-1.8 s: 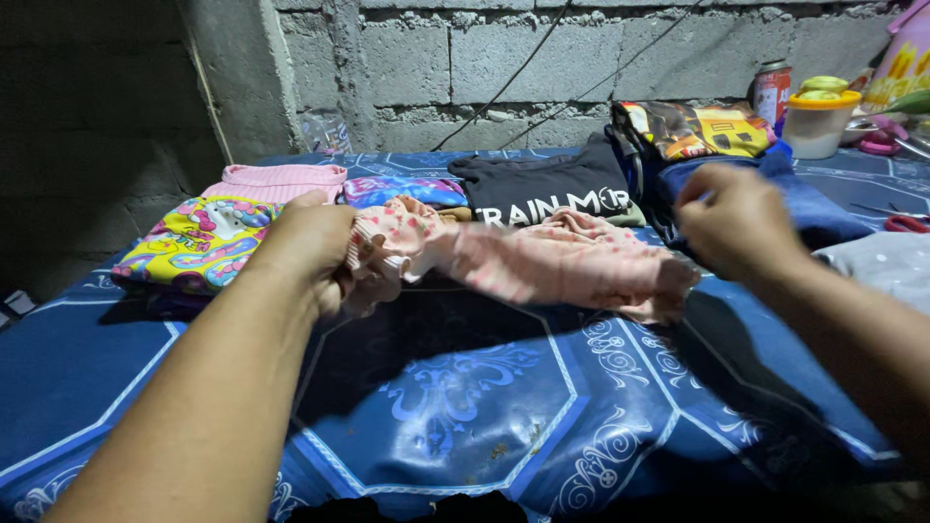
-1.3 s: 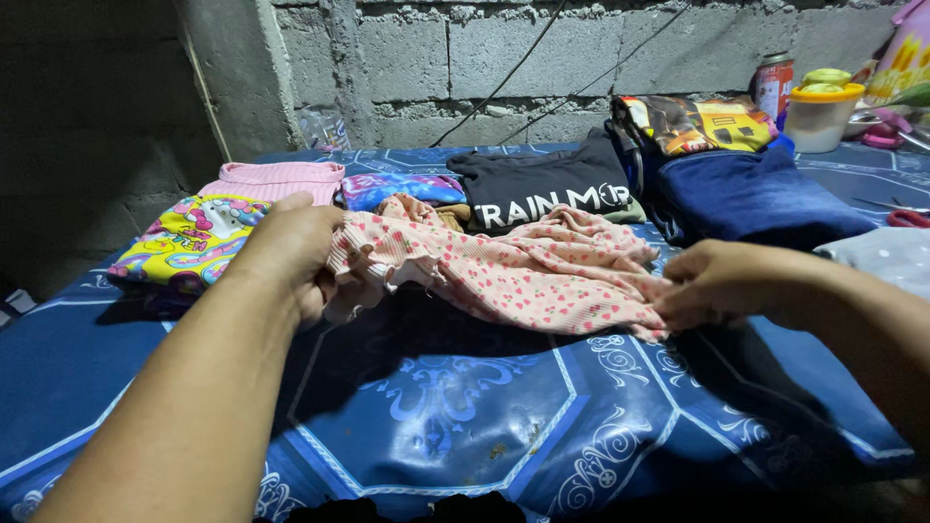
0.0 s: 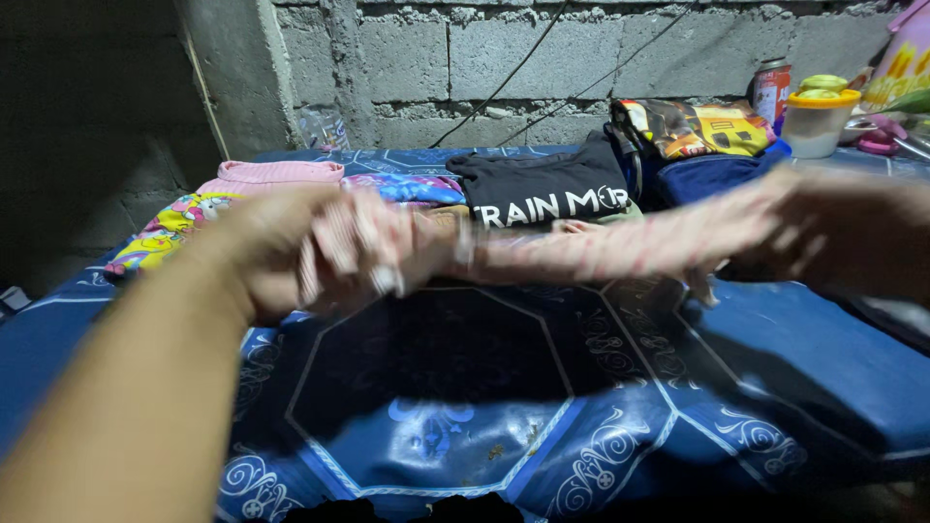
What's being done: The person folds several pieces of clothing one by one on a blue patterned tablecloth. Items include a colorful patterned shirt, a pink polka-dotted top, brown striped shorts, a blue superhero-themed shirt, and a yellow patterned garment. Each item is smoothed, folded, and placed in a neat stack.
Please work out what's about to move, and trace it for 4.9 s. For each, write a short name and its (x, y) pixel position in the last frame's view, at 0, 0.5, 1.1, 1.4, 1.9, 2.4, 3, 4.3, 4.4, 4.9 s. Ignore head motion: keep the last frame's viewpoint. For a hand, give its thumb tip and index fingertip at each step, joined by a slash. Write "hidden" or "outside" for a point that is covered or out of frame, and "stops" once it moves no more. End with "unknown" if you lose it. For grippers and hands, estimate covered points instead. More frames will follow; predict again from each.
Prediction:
pink heart-print top: (545, 250) (538, 217) (526, 289) (527, 289) (525, 292) (534, 292) (526, 282) (556, 333) (548, 331) (540, 332)
left hand: (379, 203)/(403, 223) (363, 37)/(392, 71) (379, 316)/(373, 335) (349, 387)/(392, 358) (361, 384)/(363, 360) (347, 297)/(373, 298) (352, 295)/(355, 270) (446, 325)/(443, 305) (423, 278)/(421, 265) (398, 257)/(388, 263)
right hand: (674, 247)/(678, 258) (673, 131)/(668, 122) (768, 283)/(749, 276) (781, 323)/(742, 303) (775, 319)/(765, 307) (763, 246)/(745, 256) (718, 233)/(708, 207) (661, 271)/(667, 258) (638, 262)/(644, 242) (663, 224)/(649, 209)

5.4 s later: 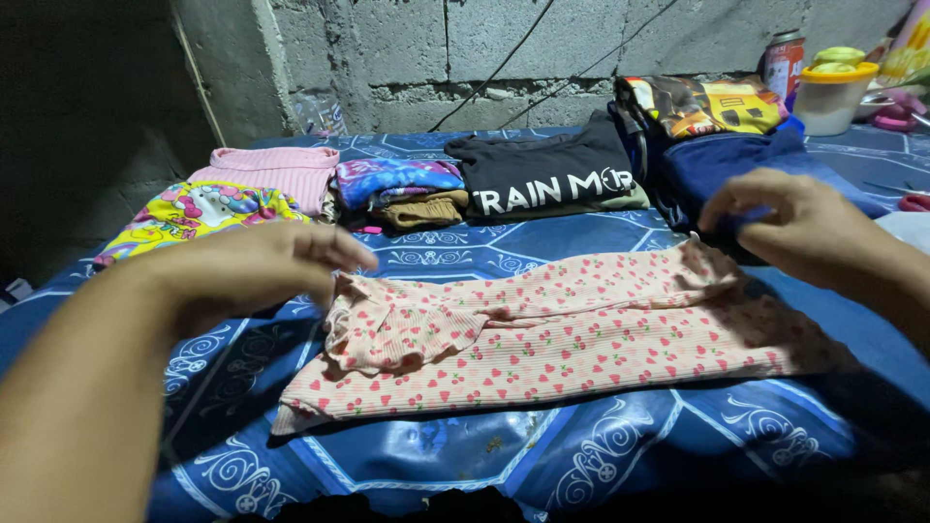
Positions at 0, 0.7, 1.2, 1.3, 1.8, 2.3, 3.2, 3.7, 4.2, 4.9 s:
pink heart-print top: (545, 334) (547, 332) (544, 335) (534, 335) (527, 329) (528, 331) (489, 330) (537, 320) (520, 324) (530, 296)
left hand: (344, 288)/(375, 266) (528, 341)/(488, 284) (424, 274)/(413, 251) (366, 263)/(341, 241) (351, 263)/(346, 253) (473, 319)/(443, 273) (456, 259)/(433, 244) (510, 265)/(498, 247) (437, 247)/(450, 259) (481, 180)/(548, 227)
right hand: (733, 238)/(703, 227) (705, 270)/(725, 274) (672, 280)/(697, 280) (674, 274)/(703, 275) (676, 259)/(699, 262) (671, 272)/(700, 269) (581, 221)/(606, 249) (618, 261)/(620, 272) (518, 221)/(531, 232) (524, 228)/(541, 231)

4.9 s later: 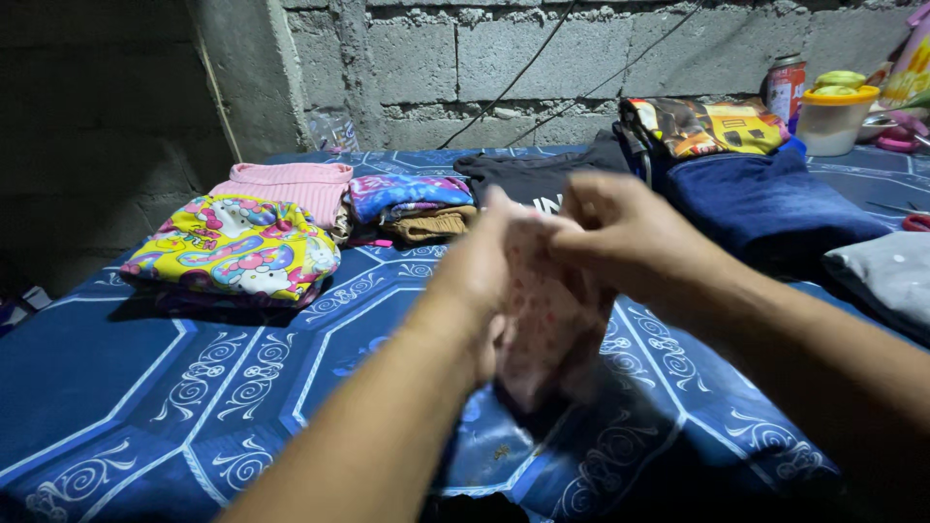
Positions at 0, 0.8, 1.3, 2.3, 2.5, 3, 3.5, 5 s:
pink heart-print top: (545, 305) (512, 258) (503, 286) (313, 98) (288, 166) (288, 166) (288, 166) hidden
left hand: (499, 192)/(563, 238) (441, 197)/(486, 197) (421, 247)/(472, 266) (267, 96)/(278, 67) (245, 127)/(245, 100) (469, 198)/(478, 171) (729, 242)/(736, 212) outside
right hand: (540, 239)/(557, 242) (560, 215)/(538, 234) (532, 187)/(500, 228) (364, 92)/(372, 68) (362, 110)/(376, 99) (498, 207)/(490, 203) (744, 223)/(725, 232) outside

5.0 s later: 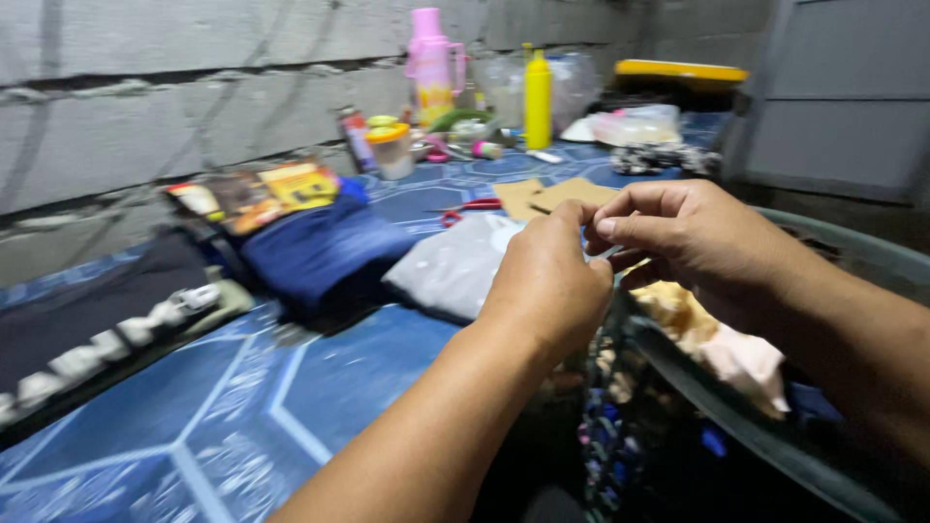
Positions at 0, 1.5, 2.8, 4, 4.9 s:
brown striped garment: hidden (723, 271) (474, 184) (215, 389) (267, 258)
left hand: (596, 260)/(591, 222) (711, 299)/(699, 268) (429, 185)/(467, 181) outside (60, 427)/(69, 372)
right hand: (606, 226)/(594, 238) (741, 290)/(737, 281) (539, 189)/(525, 184) (328, 276)/(355, 284) (192, 167)/(178, 184)

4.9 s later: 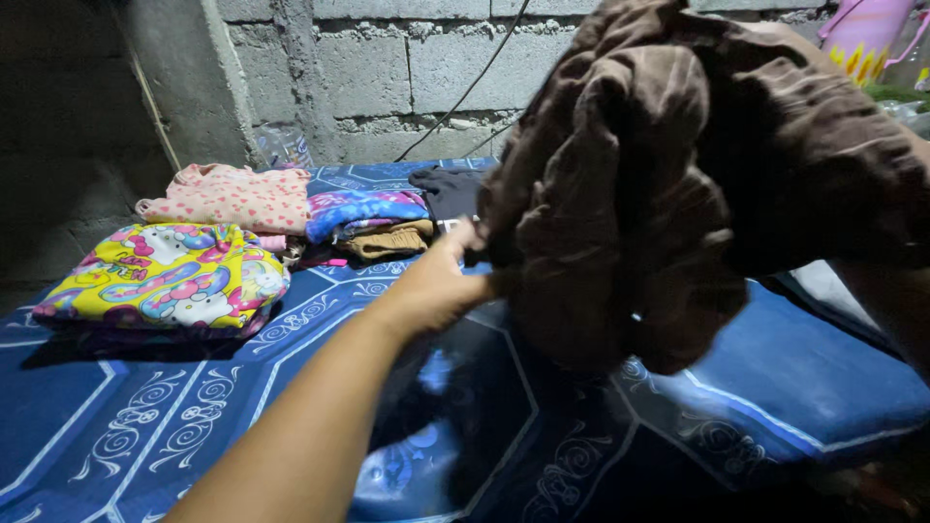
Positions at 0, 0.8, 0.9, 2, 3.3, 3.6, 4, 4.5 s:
brown striped garment: (661, 189) (566, 309) (543, 299) (559, 386) (521, 372) (534, 364) (522, 342) (504, 364)
left hand: (505, 258)/(503, 226) (424, 263)/(428, 246) (395, 257)/(386, 244) (483, 256)/(452, 262) (399, 293)/(373, 316) (379, 250)/(385, 266) (376, 221)/(386, 200) (351, 283)/(380, 225)
right hand: (661, 90)/(632, 105) (701, 228)/(684, 206) (691, 189)/(682, 182) (626, 223)/(622, 268) (577, 262)/(590, 266) (605, 203)/(613, 196) (679, 130)/(657, 101) (637, 211)/(612, 226)

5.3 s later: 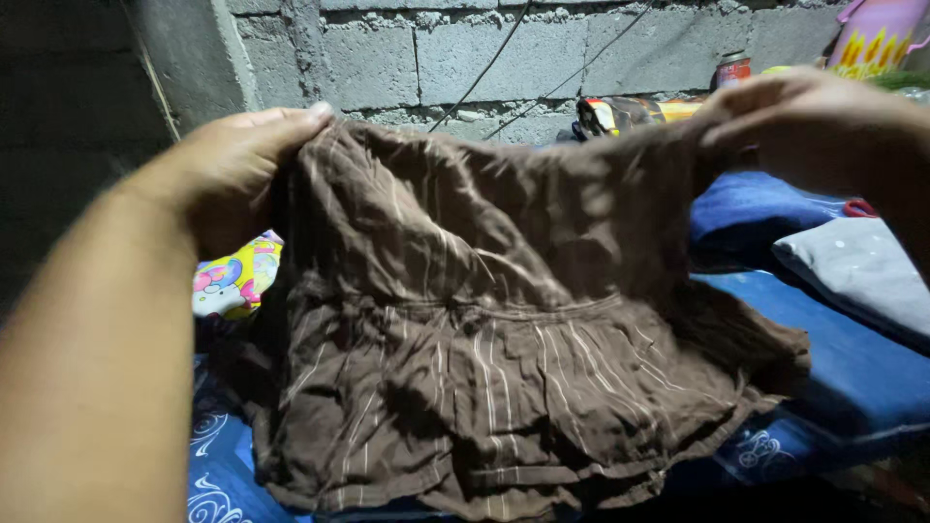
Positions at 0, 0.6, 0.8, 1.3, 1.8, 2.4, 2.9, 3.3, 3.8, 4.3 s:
brown striped garment: (494, 320) (472, 71) (513, 230) (487, 314) (484, 305) (468, 330) (482, 310) (472, 314) (533, 228) (542, 185)
left hand: (324, 127)/(347, 150) (292, 73)/(310, 54) (314, 268)/(330, 254) (288, 298)/(304, 324) (433, 235)/(418, 210) (424, 317)/(379, 290) (529, 345)/(450, 272) (493, 349)/(462, 289) (514, 172)/(485, 152) (485, 139)/(517, 100)
right hand: (718, 138)/(706, 136) (733, 128)/(715, 127) (761, 211)/(742, 204) (749, 194)/(731, 199) (550, 239)/(554, 214) (510, 316)/(503, 279) (518, 302)/(499, 273) (547, 281)/(537, 264) (575, 178)/(513, 202) (600, 155)/(520, 163)

